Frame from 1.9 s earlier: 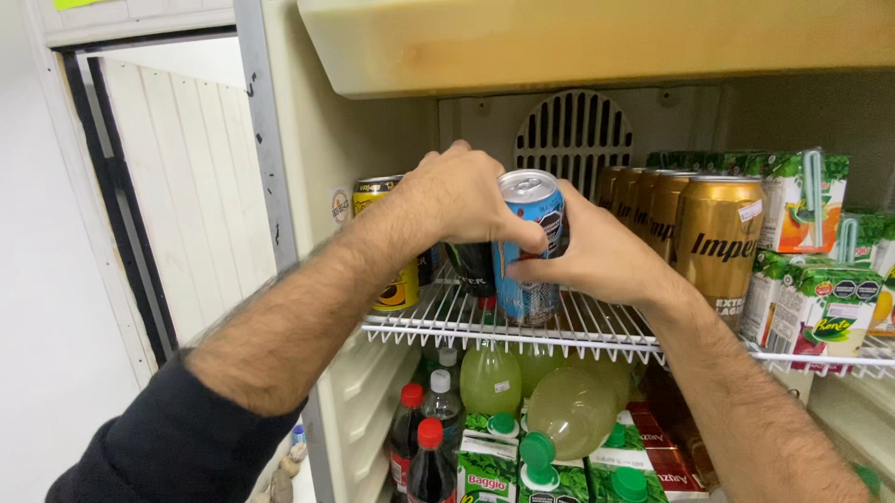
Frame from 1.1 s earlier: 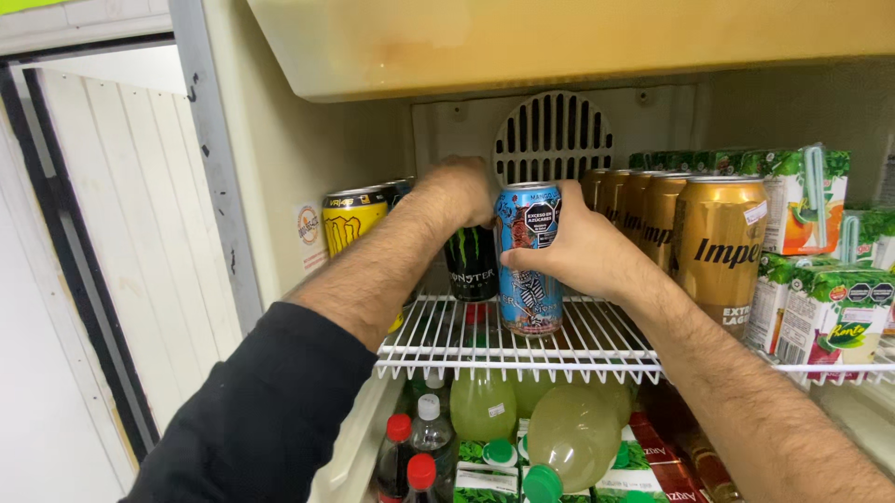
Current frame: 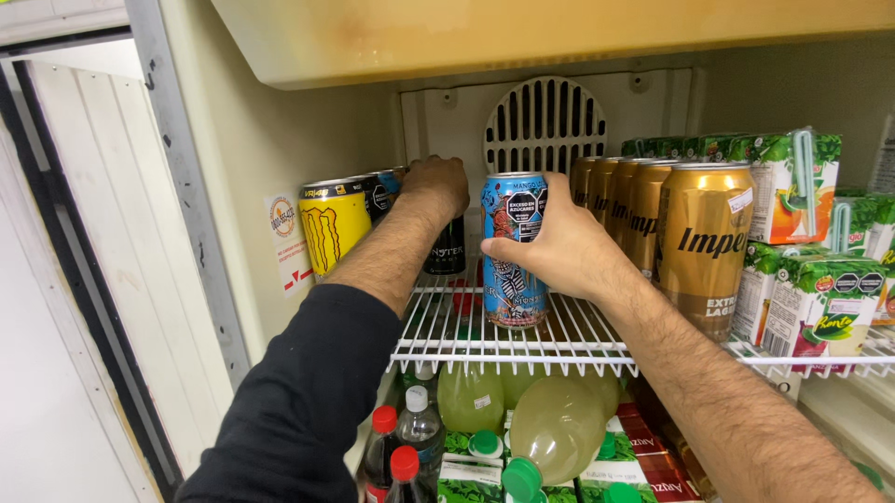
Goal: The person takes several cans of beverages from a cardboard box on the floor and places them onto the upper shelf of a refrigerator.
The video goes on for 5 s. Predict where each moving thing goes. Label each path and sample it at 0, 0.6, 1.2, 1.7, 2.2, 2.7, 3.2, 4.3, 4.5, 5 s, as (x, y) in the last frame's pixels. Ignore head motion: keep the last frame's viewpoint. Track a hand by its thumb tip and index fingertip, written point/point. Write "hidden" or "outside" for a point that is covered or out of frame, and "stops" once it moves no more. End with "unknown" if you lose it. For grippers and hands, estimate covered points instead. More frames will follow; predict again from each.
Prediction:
blue patterned can: (515, 251) (474, 257) (454, 238) (439, 247) (442, 250) (449, 249) (438, 245) (431, 230) (434, 231) (424, 195)
black Monster can with green logo: (445, 243) (422, 251) (422, 251) (422, 251) (422, 251) (422, 251) (422, 251) (422, 251) (422, 251) (455, 227)
left hand: (452, 191)/(450, 178) (508, 188)/(477, 169) (484, 206)/(463, 172) (473, 204)/(446, 173) (473, 188)/(453, 174) (465, 179)/(451, 177) (464, 233)/(436, 209) (450, 215)/(431, 197) (445, 209)/(430, 192) (460, 198)/(448, 181)
right hand: (486, 248)/(536, 188) (447, 247)/(501, 183) (466, 252)/(504, 190) (485, 252)/(499, 211) (491, 259)/(498, 229) (490, 269)/(498, 246) (481, 276)/(494, 255) (489, 291)/(503, 272) (490, 295)/(502, 275) (499, 301)/(515, 278)

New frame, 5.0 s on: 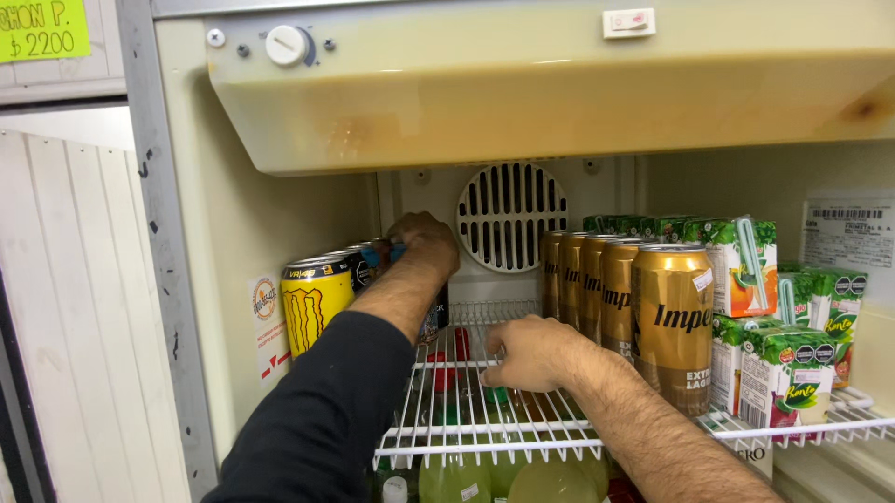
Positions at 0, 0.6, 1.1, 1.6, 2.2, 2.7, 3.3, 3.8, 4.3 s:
left hand: (436, 271)/(424, 255) (437, 258)/(430, 250) (417, 286)/(415, 263) (419, 284)/(418, 253) (434, 271)/(430, 250) (429, 319)/(429, 310) (444, 368)/(434, 334) (442, 417)/(423, 362) outside
right hand: (483, 376)/(495, 351) (490, 377)/(501, 353) (491, 379)/(500, 354) (489, 378)/(498, 353) (483, 369)/(494, 346) (485, 364)/(490, 333) (475, 379)/(481, 327) (461, 397)/(455, 344) outside/(393, 472)

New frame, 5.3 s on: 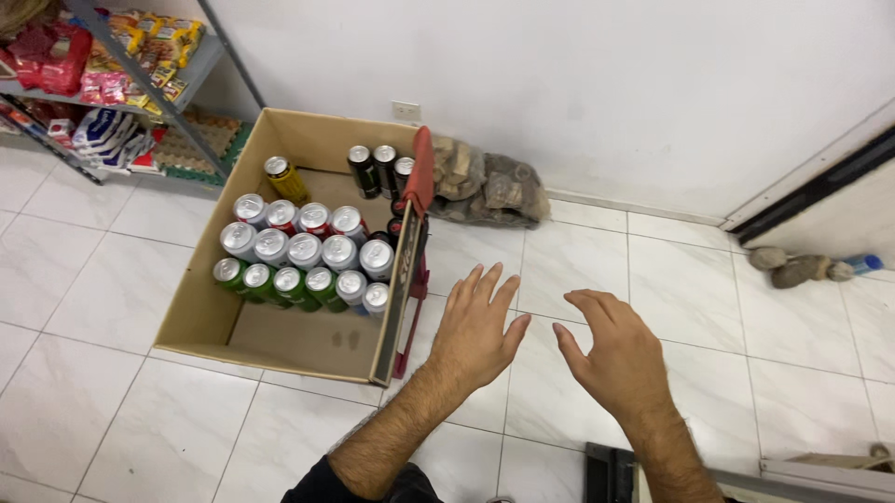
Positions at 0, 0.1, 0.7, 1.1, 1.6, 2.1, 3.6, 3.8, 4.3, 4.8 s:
black can with silver top: (364, 172) (364, 172) (364, 172) (382, 182) (384, 184) (374, 162) hidden hidden hidden hidden
black can with silver top: (403, 177) (403, 177) (403, 177) (419, 199) (424, 201) (405, 168) hidden hidden hidden hidden
left hand: (528, 317)/(517, 277) (488, 299)/(476, 266) (362, 233)/(355, 211) (391, 196)/(383, 166) (379, 197)/(382, 179) (378, 177)/(372, 149) unknown
right hand: (560, 324)/(570, 292) (520, 308)/(528, 279) (398, 226)/(409, 210) (420, 204)/(425, 182) (431, 197)/(431, 188) (399, 179)/(416, 150) unknown

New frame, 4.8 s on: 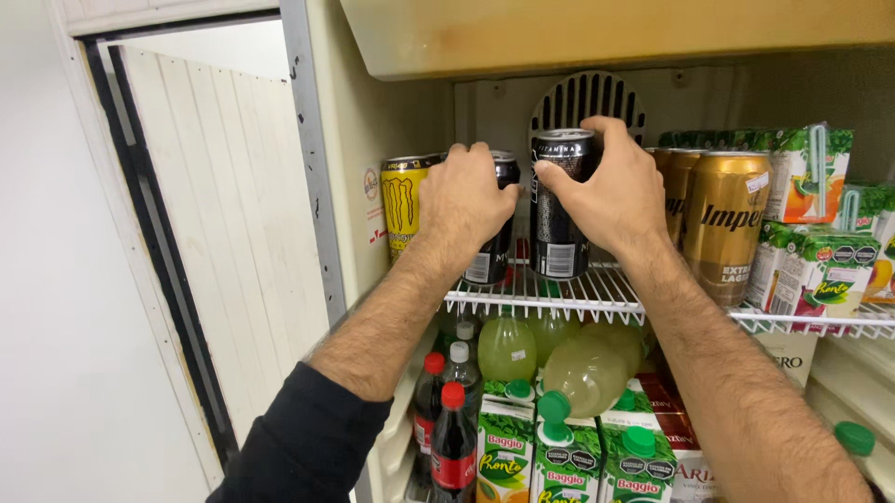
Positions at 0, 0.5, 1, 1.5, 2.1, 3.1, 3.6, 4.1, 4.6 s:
black can with silver top: (561, 204) (541, 214) (529, 213) (522, 211) (515, 229) (488, 228) (475, 201) stops
left hand: (514, 188)/(484, 158) (493, 171)/(486, 172) (493, 159)/(494, 169) (507, 141)/(496, 151) (520, 193)/(501, 175) (493, 195)/(488, 190) (522, 210)/(503, 154) (552, 255)/(522, 189) (566, 330)/(534, 242)
right hand: (541, 168)/(587, 123) (527, 182)/(565, 146) (520, 179)/(552, 153) (508, 185)/(537, 161) (498, 175)/(511, 150) (527, 206)/(519, 171) (532, 209)/(526, 164) (550, 240)/(543, 179) (556, 289)/(552, 224)

